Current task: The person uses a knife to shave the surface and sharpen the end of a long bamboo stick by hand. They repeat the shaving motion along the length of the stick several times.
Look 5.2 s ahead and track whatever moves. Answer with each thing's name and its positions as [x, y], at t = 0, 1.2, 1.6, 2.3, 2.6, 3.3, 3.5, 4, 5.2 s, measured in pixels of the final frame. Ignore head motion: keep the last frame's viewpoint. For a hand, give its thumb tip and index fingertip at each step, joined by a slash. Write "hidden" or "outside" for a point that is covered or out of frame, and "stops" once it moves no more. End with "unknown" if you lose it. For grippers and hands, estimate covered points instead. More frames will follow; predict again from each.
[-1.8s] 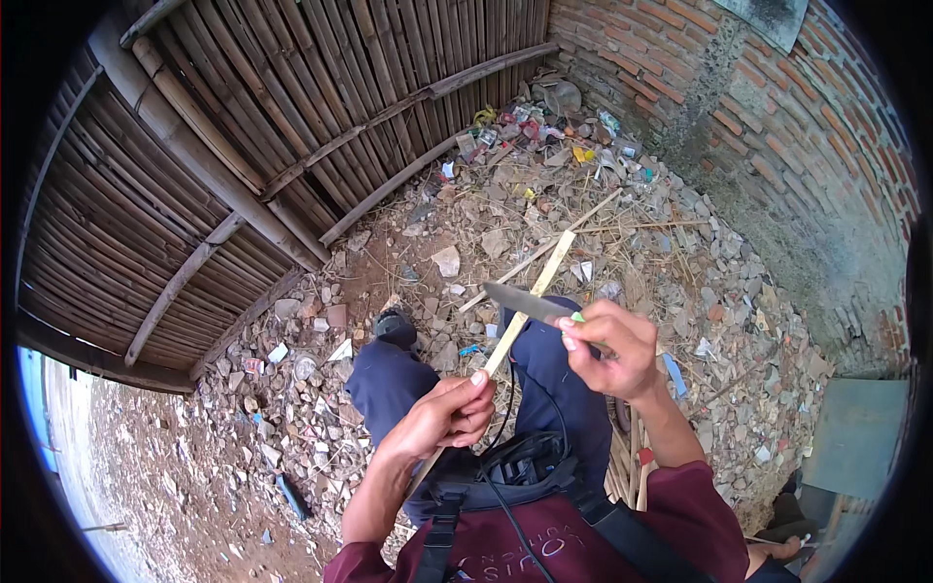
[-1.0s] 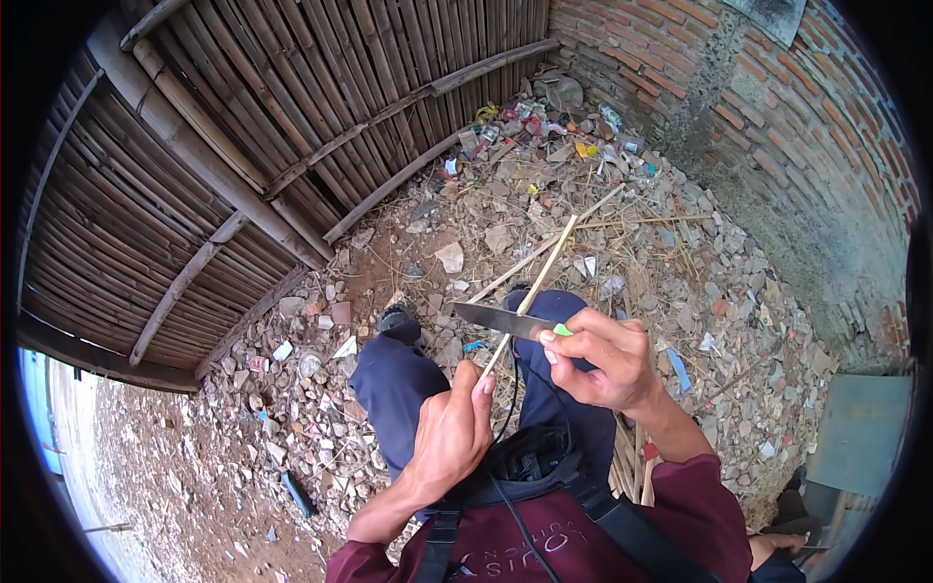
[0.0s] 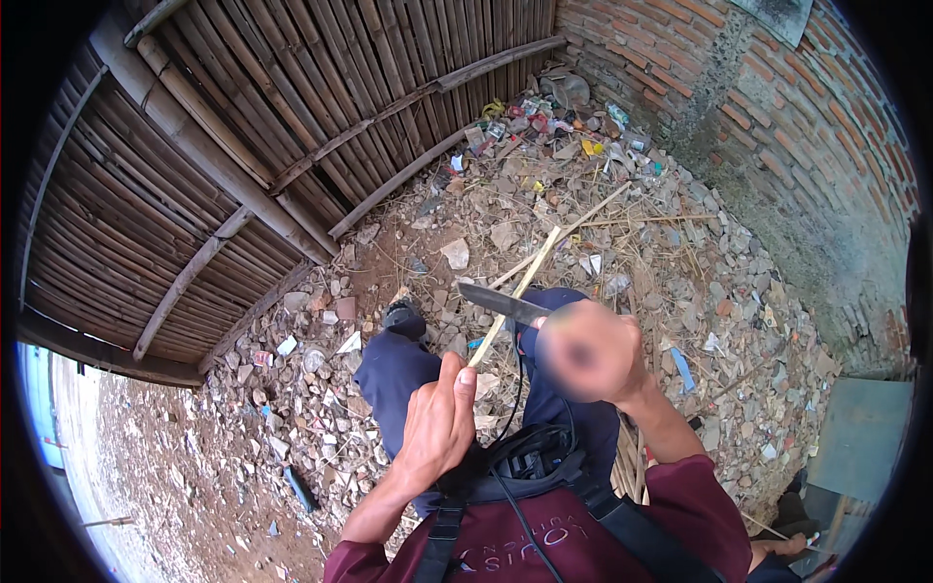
long pale bamboo strip: [491, 335] [496, 333] [462, 320] [491, 328] [482, 348] [480, 340] [482, 350] [498, 372] [386, 292]
knife with green handle: [528, 313] [527, 314] [579, 252] [499, 344] [506, 333] [536, 307] [509, 334] [596, 221] [555, 236]
left hand: [469, 370]/[461, 380] [481, 368]/[469, 397] [445, 370]/[436, 400] [476, 379]/[465, 396] [474, 377]/[461, 400] [462, 385]/[459, 408] [465, 384]/[466, 409] [466, 420]/[463, 442] [486, 268]/[469, 272]
right hand: [555, 334]/[548, 326] [550, 331]/[545, 325] [600, 286]/[604, 277] [524, 365]/[512, 352] [532, 352]/[519, 341] [555, 330]/[553, 320] [533, 350]/[526, 341] [605, 242]/[603, 242] [539, 244]/[543, 235]

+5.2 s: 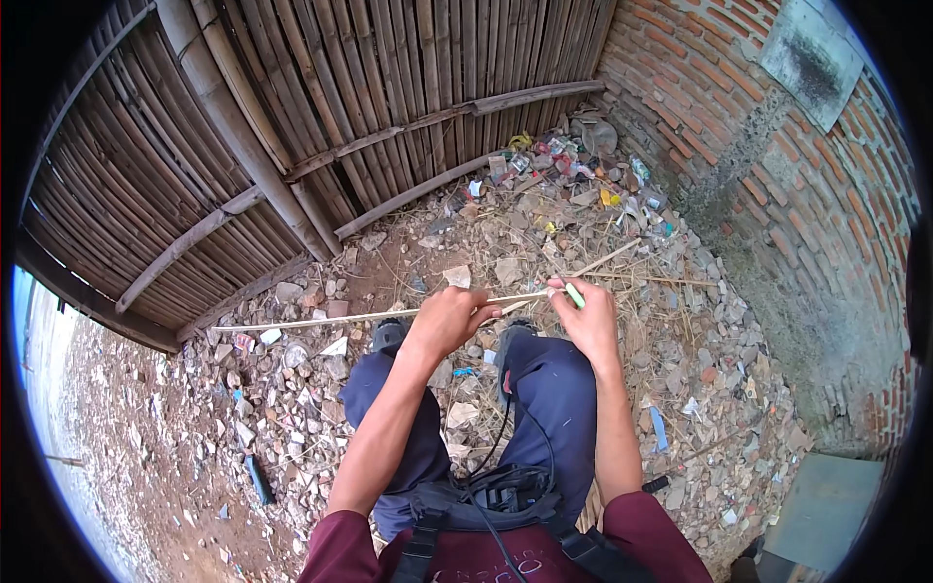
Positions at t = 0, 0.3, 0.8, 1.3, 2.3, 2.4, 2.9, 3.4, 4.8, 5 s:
long pale bamboo strip: [391, 313] [365, 249] [417, 127] [358, 142] [496, 139] [485, 135] [518, 143] [526, 136] [518, 143] [510, 141]
knife with green handle: [569, 289] [559, 295] [564, 267] [575, 249] [489, 253] [495, 249] [475, 269] [477, 268] [594, 251] [510, 257]
left hand: [496, 308]/[477, 308] [484, 289]/[473, 279] [491, 260]/[489, 251] [455, 252]/[468, 265] [466, 275]/[464, 269] [460, 273]/[459, 272] [465, 278]/[465, 277] [465, 270]/[459, 272] [445, 284]/[445, 289] [456, 286]/[456, 287]
right hand: [553, 294]/[557, 285] [543, 303]/[548, 304] [547, 281]/[534, 279] [572, 262]/[562, 244] [500, 270]/[500, 262] [503, 267]/[504, 257] [489, 285]/[489, 276] [487, 284]/[486, 277] [584, 238]/[587, 234] [523, 271]/[526, 263]

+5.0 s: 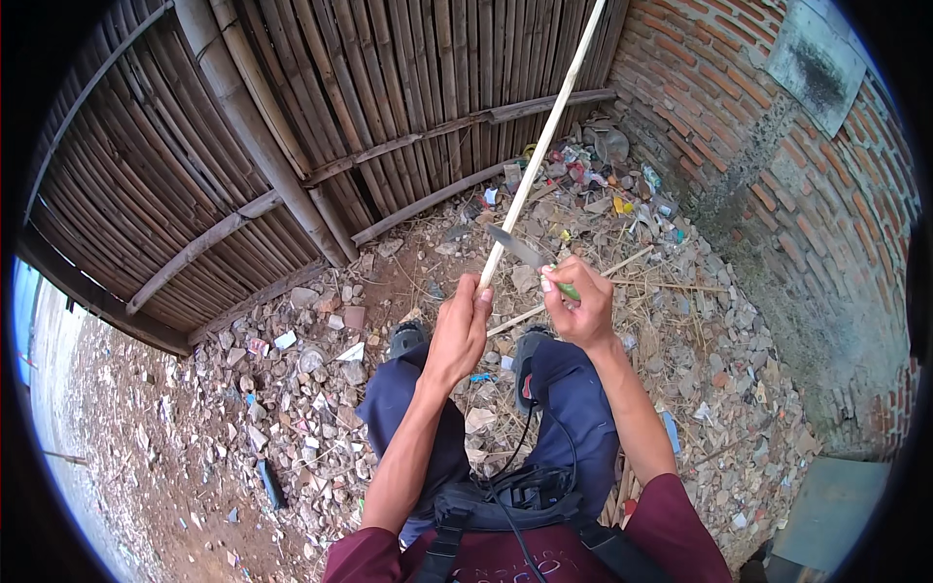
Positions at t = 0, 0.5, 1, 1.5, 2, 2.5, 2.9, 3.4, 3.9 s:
long pale bamboo strip: [539, 152] [538, 163] [548, 167] [560, 168] [569, 160] [574, 151] [552, 184] [574, 194] [527, 179]
knife with green handle: [541, 264] [504, 289] [502, 289] [503, 285] [502, 279] [512, 267] [563, 234] [537, 256] [514, 263]
left hand: [487, 292]/[486, 293] [500, 304]/[488, 290] [502, 296]/[488, 310] [502, 291]/[488, 322] [504, 285]/[501, 304] [505, 281]/[490, 305] [494, 291]/[480, 313] [504, 295]/[488, 310] [499, 288]/[501, 288]
right hand: [553, 277]/[556, 269] [520, 306]/[516, 299] [521, 311]/[514, 301] [522, 307]/[516, 299] [519, 302]/[514, 295] [531, 285]/[526, 280] [569, 249]/[570, 245] [536, 268]/[545, 256] [523, 270]/[522, 266]

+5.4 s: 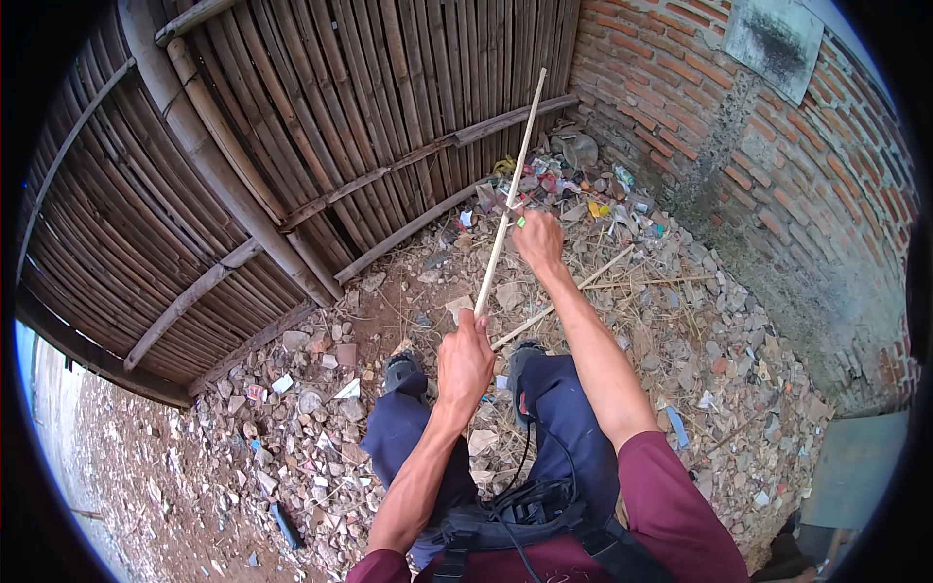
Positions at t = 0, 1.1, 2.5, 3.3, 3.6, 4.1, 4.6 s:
long pale bamboo strip: [500, 238] [510, 232] [474, 208] [503, 234] [466, 216] stops
knife with green handle: [515, 217] [539, 205] [481, 247] [552, 206] [495, 228] [473, 245] [476, 245]
left hand: [482, 320]/[474, 328] [467, 351]/[460, 365] [466, 289]/[474, 300] [475, 339]/[478, 356] [459, 290]/[469, 308] stops
right hand: [526, 225]/[521, 217] [522, 190]/[500, 211] [492, 251]/[480, 242] [545, 205]/[537, 212] [497, 234]/[488, 240] [483, 245]/[474, 236] [483, 245]/[472, 237]

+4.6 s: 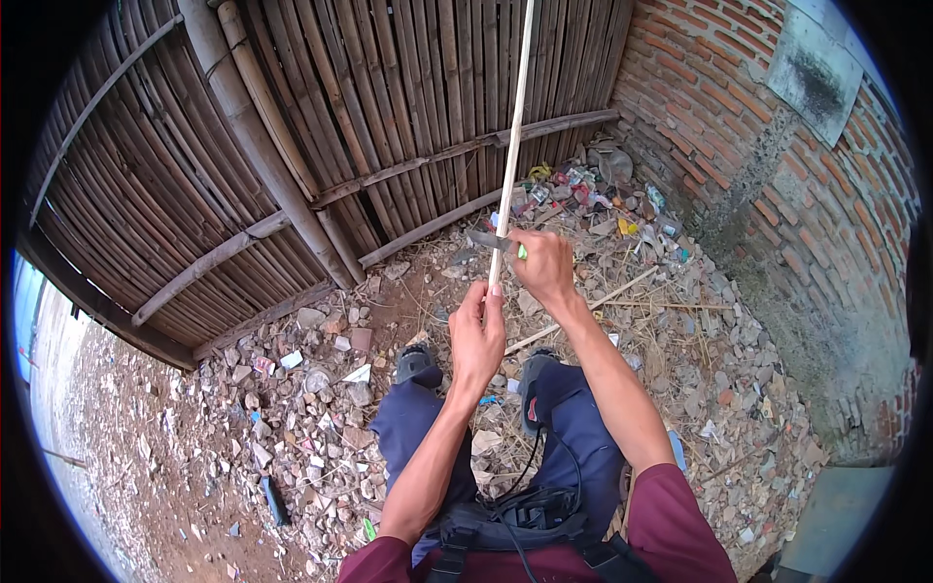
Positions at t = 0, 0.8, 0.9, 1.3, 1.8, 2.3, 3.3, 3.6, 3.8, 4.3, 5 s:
long pale bamboo strip: [504, 213] [500, 209] [496, 213] [526, 227] [521, 233] [518, 247] [506, 225] [495, 228] [493, 229] [492, 227] [503, 244]
knife with green handle: [512, 246] [512, 228] [509, 227] [545, 204] [572, 227] [557, 224] [508, 253] [490, 266] [489, 271] [488, 266] [517, 218]
left hand: [495, 289]/[496, 302] [486, 299]/[486, 307] [484, 299]/[484, 313] [494, 335]/[489, 345] [472, 364]/[476, 387] [498, 330]/[481, 320] [491, 297]/[489, 300] [488, 293]/[487, 292] [485, 290]/[482, 288] [488, 293]/[476, 294] [493, 328]/[483, 333]
right hand: [518, 247]/[509, 238] [517, 228]/[507, 218] [516, 228]/[507, 215] [547, 210]/[542, 204] [566, 206]/[544, 197] [531, 211]/[513, 214] [511, 248]/[507, 242] [493, 264]/[492, 257] [487, 268]/[491, 263] [491, 258]/[492, 257] [522, 216]/[519, 209]

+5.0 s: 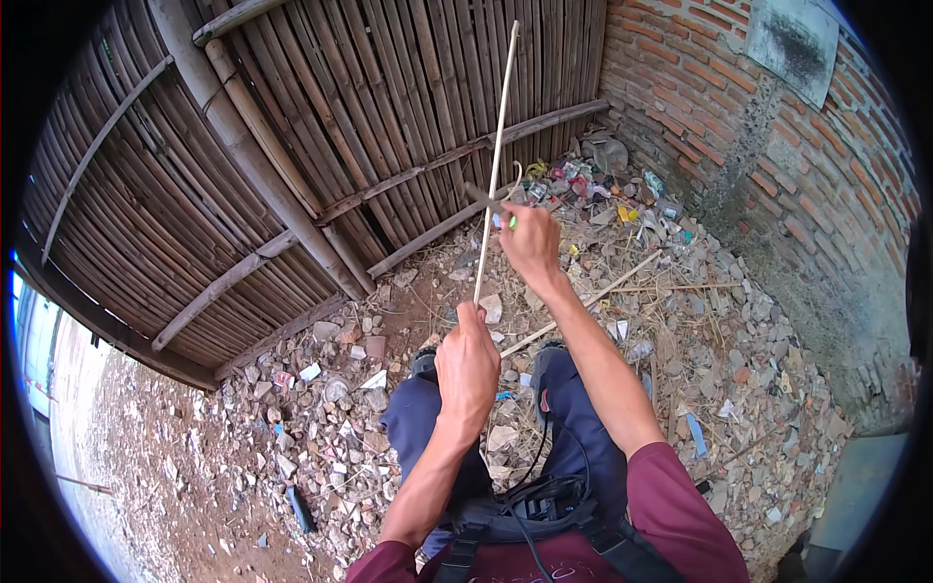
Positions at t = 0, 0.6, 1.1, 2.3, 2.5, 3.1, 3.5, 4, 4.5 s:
long pale bamboo strip: [485, 238] [479, 257] [476, 259] [495, 244] [499, 246] [505, 254] [509, 288] [452, 311] [462, 277]
knife with green handle: [503, 213] [492, 242] [490, 247] [524, 208] [518, 220] [526, 209] [560, 179] [555, 202] [481, 254]
left hand: [483, 318]/[475, 323] [476, 312]/[488, 319] [473, 312]/[472, 304] [481, 328]/[485, 331] [485, 323]/[491, 329] [489, 347]/[479, 354] [477, 392]/[467, 398] [433, 384]/[446, 404] [452, 328]/[465, 357]
right hand: [507, 211]/[504, 205] [496, 236]/[487, 229] [490, 239]/[483, 237] [529, 206]/[524, 197] [525, 213]/[517, 204] [531, 202]/[521, 200] [557, 186]/[554, 187] [544, 200]/[538, 204] [486, 244]/[487, 247]

